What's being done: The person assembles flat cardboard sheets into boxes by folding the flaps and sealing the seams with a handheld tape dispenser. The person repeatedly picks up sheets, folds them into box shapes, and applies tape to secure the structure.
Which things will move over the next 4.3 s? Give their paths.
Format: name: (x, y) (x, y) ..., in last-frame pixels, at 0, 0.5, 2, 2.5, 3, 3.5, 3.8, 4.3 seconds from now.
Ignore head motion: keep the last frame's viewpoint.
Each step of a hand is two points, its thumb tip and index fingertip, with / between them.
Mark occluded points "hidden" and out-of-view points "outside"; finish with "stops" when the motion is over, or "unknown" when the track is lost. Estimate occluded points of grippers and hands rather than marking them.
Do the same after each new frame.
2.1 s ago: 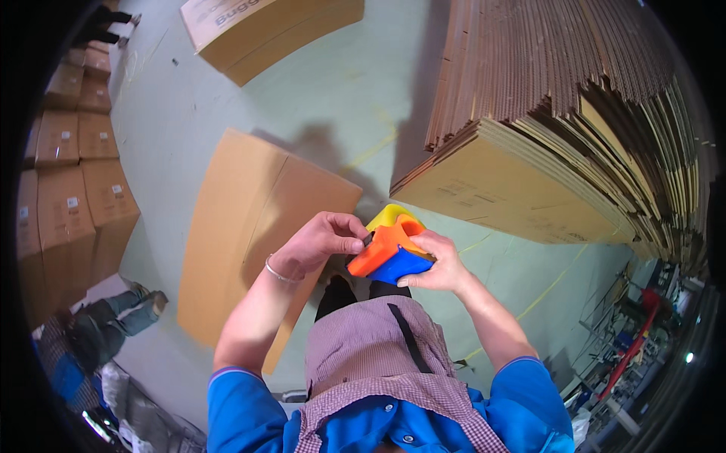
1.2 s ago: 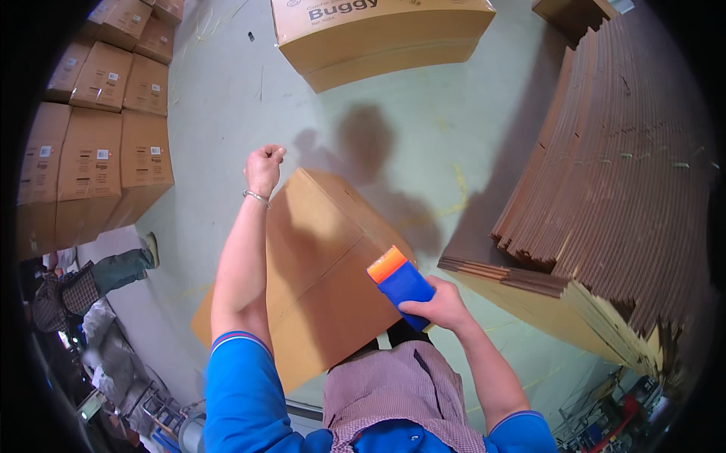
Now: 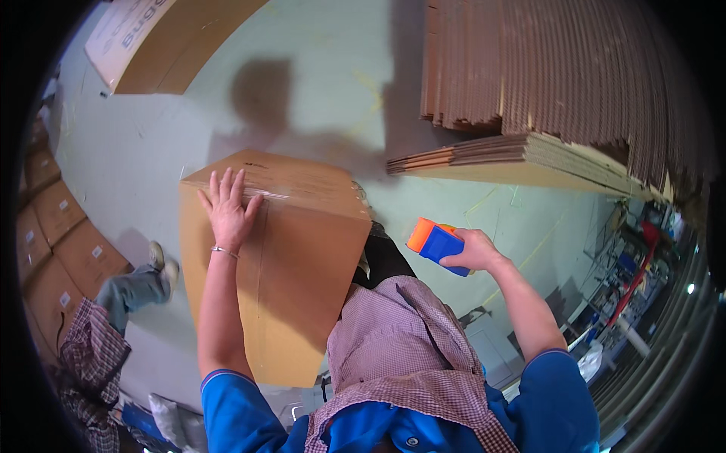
orange and blue tape dispenser: (438, 243) (382, 232) (280, 198) (313, 325) (340, 367) (324, 368) (325, 356) (301, 349)
brown cardboard box: (278, 260) (261, 251) (222, 243) (201, 251) stops
left hand: (258, 196)/(241, 171) (364, 220)/(354, 213) (275, 357)/(282, 361) (296, 328)/(305, 322) (309, 366)/(316, 362) (301, 368)/(305, 365) (249, 368)/(252, 367) (246, 333)/(243, 332)
right hand: (440, 261)/(449, 241) (364, 251)/(381, 239) (281, 217)/(296, 197) (332, 342)/(323, 311) (362, 381)/(341, 354) (348, 385)/(338, 355) (333, 370)/(332, 344) (302, 359)/(313, 340)

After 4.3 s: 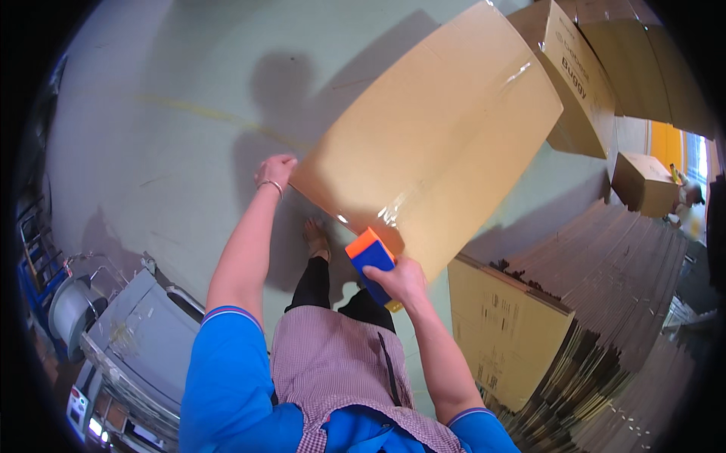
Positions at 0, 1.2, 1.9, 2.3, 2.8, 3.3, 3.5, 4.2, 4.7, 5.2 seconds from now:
orange and blue tape dispenser: (373, 263) (439, 286) (407, 320) (430, 294) (439, 274) (446, 268) (448, 265) (456, 317) (438, 337) (466, 323)
brown cardboard box: (433, 153) (460, 136) (455, 129) (448, 124) (440, 121) (440, 116) (442, 117) (461, 167) (458, 183) (538, 219)
left hand: (287, 164)/(278, 158) (337, 226)/(358, 178) (412, 272)/(418, 272) (409, 277)/(409, 273) (282, 158)/(255, 153) (262, 146)/(278, 138) (262, 151)/(288, 140) (312, 236)/(312, 193) (645, 240)/(650, 224) (640, 223)/(662, 203)
right hand: (369, 271)/(391, 271) (426, 292)/(434, 295) (404, 319)/(410, 327) (428, 291)/(425, 300) (437, 269)/(425, 276) (440, 261)/(433, 267) (440, 261)/(439, 269) (447, 309)/(440, 311) (443, 327)/(429, 323) (480, 323)/(459, 324)

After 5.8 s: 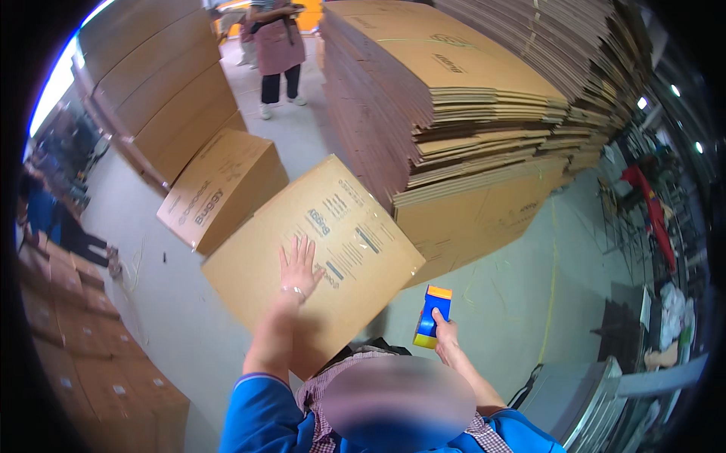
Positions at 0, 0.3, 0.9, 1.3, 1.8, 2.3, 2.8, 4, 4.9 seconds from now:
orange and blue tape dispenser: (433, 315) (431, 332) (447, 327) (479, 288) (504, 286) (492, 297) (523, 285) (555, 208) (521, 226)
brown cardboard box: (312, 260) (298, 235) (289, 212) (309, 211) (301, 233) (312, 237) stops
brown foldable cardboard carton: (471, 221) (471, 221) (471, 221) (471, 221) (471, 221) (471, 221) (481, 218) (493, 264) (460, 342)
left hand: (320, 265)/(306, 237) (307, 254)/(290, 228) (318, 257)/(300, 220) (338, 221)/(333, 201) (323, 225)/(321, 224) (454, 212)/(455, 197) (459, 216)/(454, 204) (478, 276)/(473, 275) (423, 448)/(410, 451)
right hand: (434, 309)/(433, 315) (434, 325)/(431, 331) (458, 324)/(449, 322) (486, 283)/(477, 289) (512, 280)/(502, 287) (495, 296)/(487, 299) (523, 290)/(518, 290) (561, 214)/(561, 213) (523, 247)/(524, 234)

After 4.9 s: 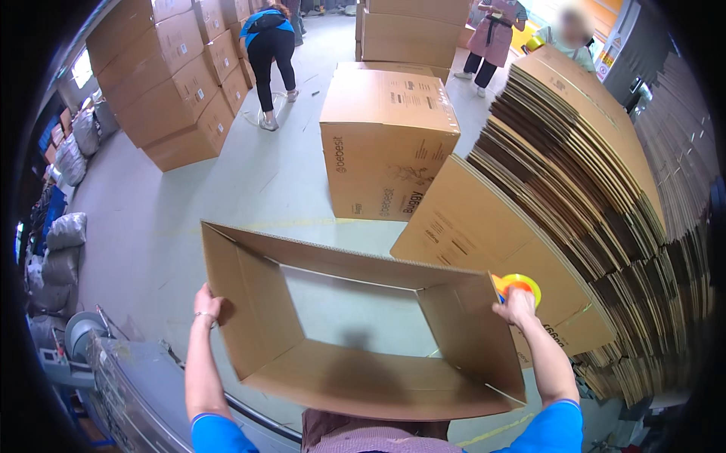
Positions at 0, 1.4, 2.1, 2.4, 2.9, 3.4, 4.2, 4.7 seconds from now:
orange and blue tape dispenser: (515, 290) (375, 294) (255, 300) (257, 213) (309, 218) (296, 275) (259, 313) (242, 311)
brown foldable cardboard carton: (361, 323) (310, 318) (306, 303) (313, 302) (289, 313) (293, 317) (287, 310) (287, 310)
left hand: (222, 295)/(217, 284) (254, 386)/(255, 365) (271, 371)/(259, 364) (283, 324)/(275, 306) (277, 331)/(268, 316) (280, 349)/(271, 331) (239, 303)/(247, 305) (200, 307)/(202, 308)
right hand: (496, 309)/(510, 303) (372, 312)/(375, 300) (252, 314)/(257, 306) (254, 244)/(258, 224) (302, 235)/(315, 221) (293, 295)/(301, 282) (265, 318)/(269, 310) (239, 314)/(255, 306)

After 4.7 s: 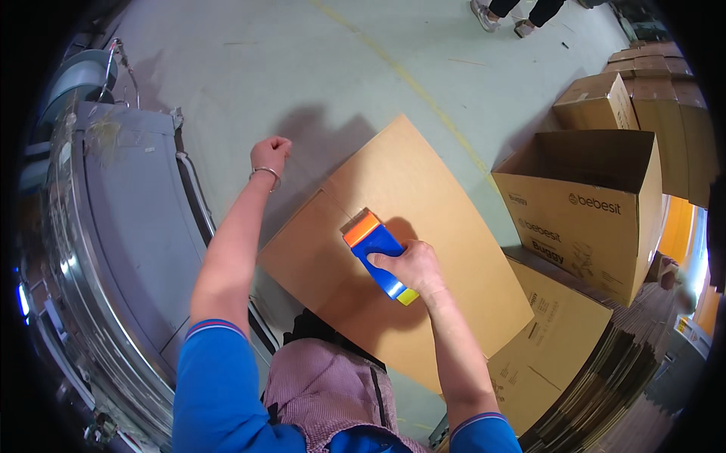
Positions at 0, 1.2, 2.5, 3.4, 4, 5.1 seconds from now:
orange and blue tape dispenser: (377, 251) (494, 364) (524, 334) (546, 383) (566, 395) (567, 342)
brown foldable cardboard carton: (397, 249) (411, 269) (464, 242) (436, 233) stops
left hand: (290, 147)/(291, 148) (411, 273)/(434, 249) (495, 300)/(519, 279) (554, 372)/(550, 368) (563, 391)/(563, 386) (475, 371)/(474, 370)
right hand: (375, 262)/(397, 258) (491, 371)/(496, 367) (521, 336)/(518, 338) (539, 400)/(542, 383) (566, 404)/(568, 385) (574, 349)/(575, 328)

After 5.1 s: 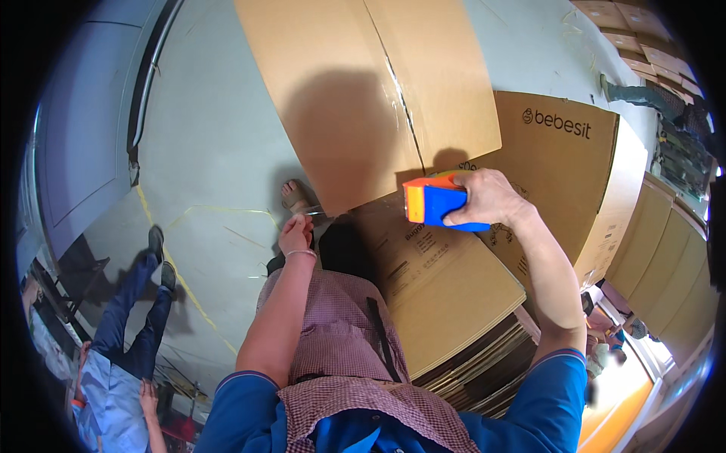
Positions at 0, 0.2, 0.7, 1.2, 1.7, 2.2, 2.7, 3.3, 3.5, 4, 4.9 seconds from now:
orange and blue tape dispenser: (442, 204) (429, 191) (432, 185) (410, 204) (542, 209) (566, 200) (505, 163) (492, 147) (494, 163) (408, 184) (374, 257)
brown foldable cardboard carton: (374, 91) (374, 91) (379, 57) (377, 65) (378, 68) (357, 80) (346, 82) (388, 83) (397, 84) (379, 79) (382, 57)
left hand: (302, 213)/(302, 212) (315, 205)/(303, 206) (374, 212)/(371, 170) (341, 221)/(333, 183) (350, 228)/(342, 185) (327, 236)/(315, 199) (317, 240)/(301, 202) (338, 216)/(332, 185) (348, 205)/(348, 175) (325, 221)/(356, 186) (340, 217)/(342, 212)
right hand: (452, 221)/(463, 193) (433, 211)/(450, 191) (429, 206)/(439, 200) (407, 229)/(409, 223) (539, 235)/(552, 218) (563, 228)/(574, 205) (493, 186)/(505, 180) (480, 142)/(484, 160) (487, 150)/(480, 167) (402, 182)/(402, 194) (371, 253)/(368, 259)

